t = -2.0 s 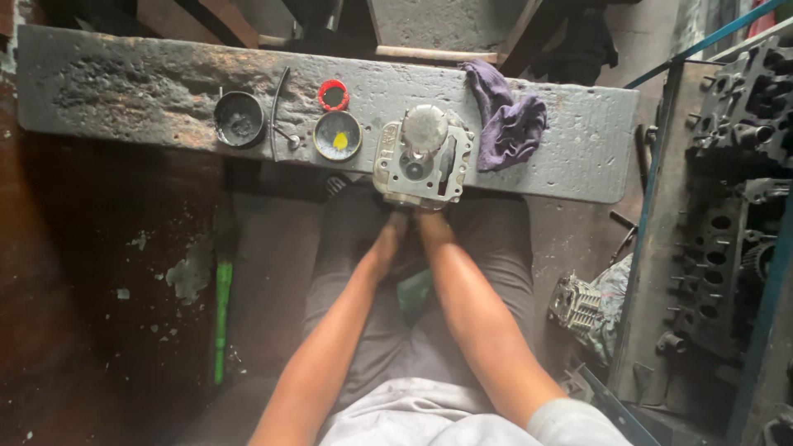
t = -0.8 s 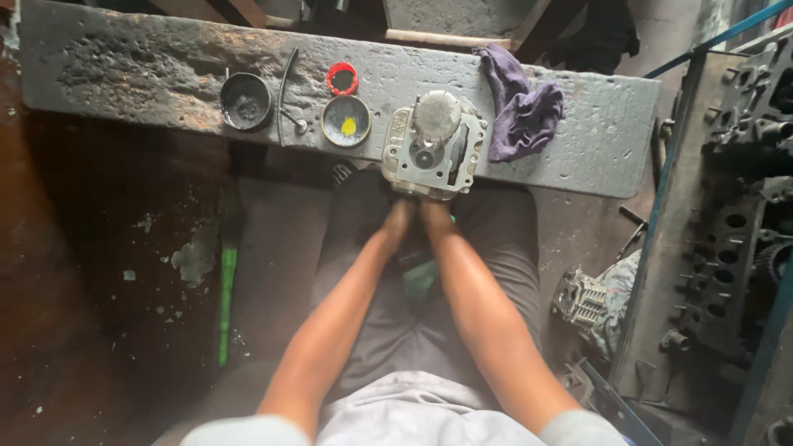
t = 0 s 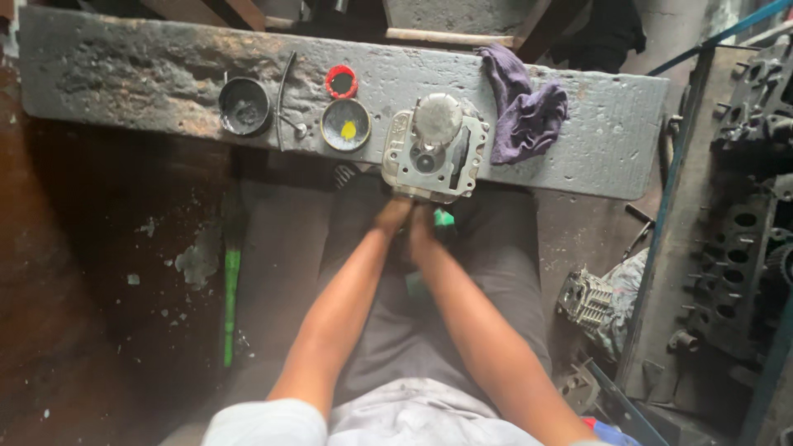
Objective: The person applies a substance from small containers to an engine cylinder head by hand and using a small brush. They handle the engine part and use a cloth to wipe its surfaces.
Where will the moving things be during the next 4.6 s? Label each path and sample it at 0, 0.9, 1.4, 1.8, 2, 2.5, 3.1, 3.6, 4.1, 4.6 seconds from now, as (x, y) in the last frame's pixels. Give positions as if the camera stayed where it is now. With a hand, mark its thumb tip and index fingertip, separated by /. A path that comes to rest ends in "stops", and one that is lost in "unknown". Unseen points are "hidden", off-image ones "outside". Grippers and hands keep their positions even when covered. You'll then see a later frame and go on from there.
small round metal engine valve: (426, 162) (423, 160) (429, 159) (429, 160) (432, 160) (433, 153) (425, 157) (425, 151) (427, 150) (422, 139)
left hand: (407, 188)/(409, 190) (401, 186)/(407, 185) (406, 194)/(414, 190) (407, 182)/(410, 178) (403, 208)/(415, 200) (408, 204)/(424, 202) (404, 187)/(415, 186) (407, 211)/(406, 198) (363, 154)/(347, 127) (362, 158)/(352, 135)
right hand: (422, 187)/(424, 183) (413, 189)/(418, 185) (417, 183)/(422, 179) (411, 195)/(417, 189) (423, 166)/(430, 161) (424, 167)/(431, 162) (409, 183)/(418, 177) (429, 140)/(438, 134) (450, 200)/(441, 196) (425, 195)/(434, 181)

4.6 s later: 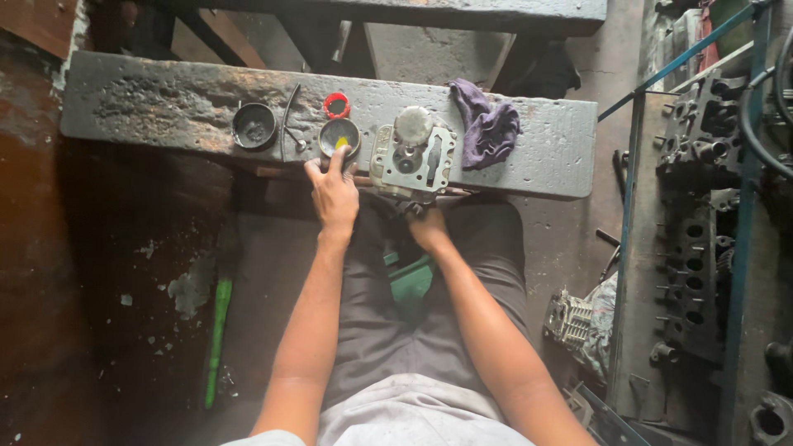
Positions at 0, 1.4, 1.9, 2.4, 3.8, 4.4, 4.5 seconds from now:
left hand: (354, 168)/(345, 148) (405, 198)/(396, 175) (405, 200)/(402, 174) (407, 200)/(402, 175) (512, 175)/(507, 140) (466, 177)/(448, 158) (388, 186)/(368, 176)
right hand: (410, 212)/(417, 200) (400, 214)/(403, 202) stops

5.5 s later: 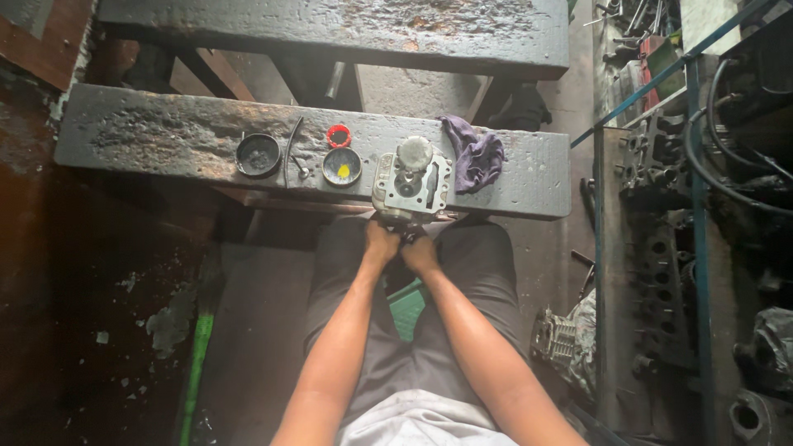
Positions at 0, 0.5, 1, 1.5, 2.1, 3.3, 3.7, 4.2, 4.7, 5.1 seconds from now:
left hand: (400, 230)/(395, 220) (398, 230)/(395, 220) (402, 230)/(400, 219) (401, 232)/(400, 223) (399, 232)/(397, 221) (398, 236)/(391, 222) (388, 232)/(373, 208) (385, 233)/(366, 209) (407, 234)/(391, 220) (397, 235)/(393, 232)

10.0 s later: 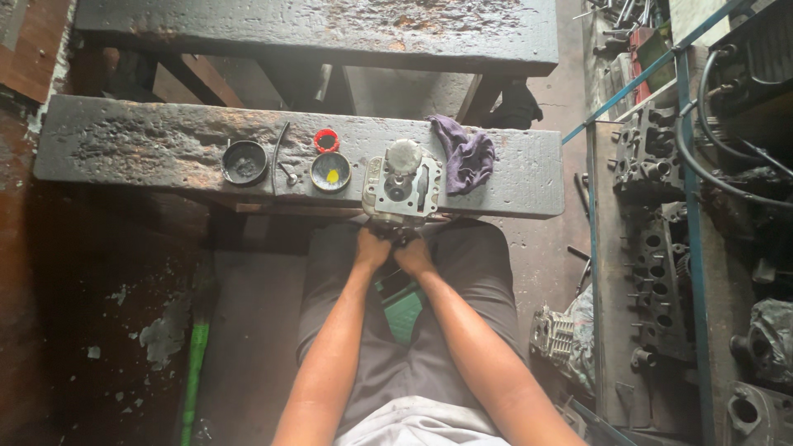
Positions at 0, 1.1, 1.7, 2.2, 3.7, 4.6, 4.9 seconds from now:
small round metal engine valve: (396, 193) (393, 197) (398, 204) (389, 213) stops
left hand: (397, 232)/(389, 224) (393, 237)/(387, 228) (384, 226)/(391, 227) (385, 242)/(390, 253) (379, 248)/(389, 254) (376, 247)/(389, 254) (377, 253)/(393, 260)
right hand: (396, 244)/(395, 234) (398, 247)/(401, 238) (401, 235)/(386, 236) (402, 229)/(385, 230) (394, 225)/(388, 225) (390, 229)/(385, 229) (392, 221)/(387, 221)

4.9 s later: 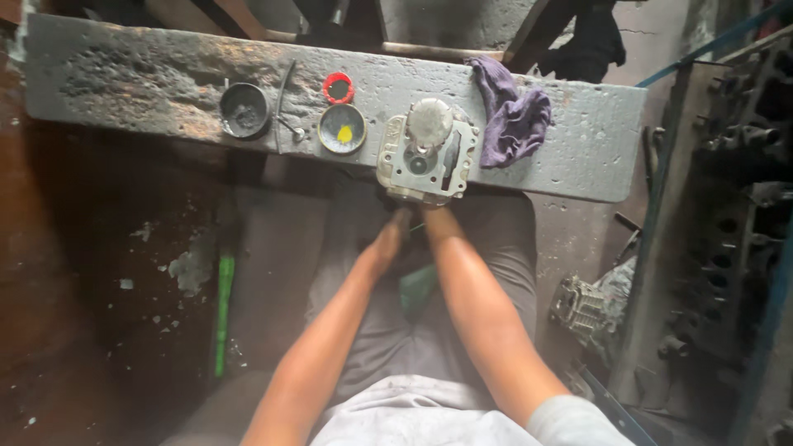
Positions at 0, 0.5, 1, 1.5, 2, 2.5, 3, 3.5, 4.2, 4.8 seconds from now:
left hand: (397, 211)/(415, 217) (405, 206)/(417, 212) (405, 207)/(416, 203) (408, 201)/(417, 205) (407, 190)/(412, 190) (408, 194)/(417, 193) (409, 198)/(419, 200) (404, 196)/(409, 198) (357, 169)/(338, 140) (359, 171)/(347, 148)
right hand: (417, 177)/(413, 174) (419, 176)/(415, 173) (416, 184)/(413, 181) (412, 196)/(409, 192) (409, 198)/(407, 194) (410, 196)/(408, 192) (413, 190)/(411, 186) (409, 190)/(408, 186) (448, 211)/(444, 203) (424, 209)/(435, 193)

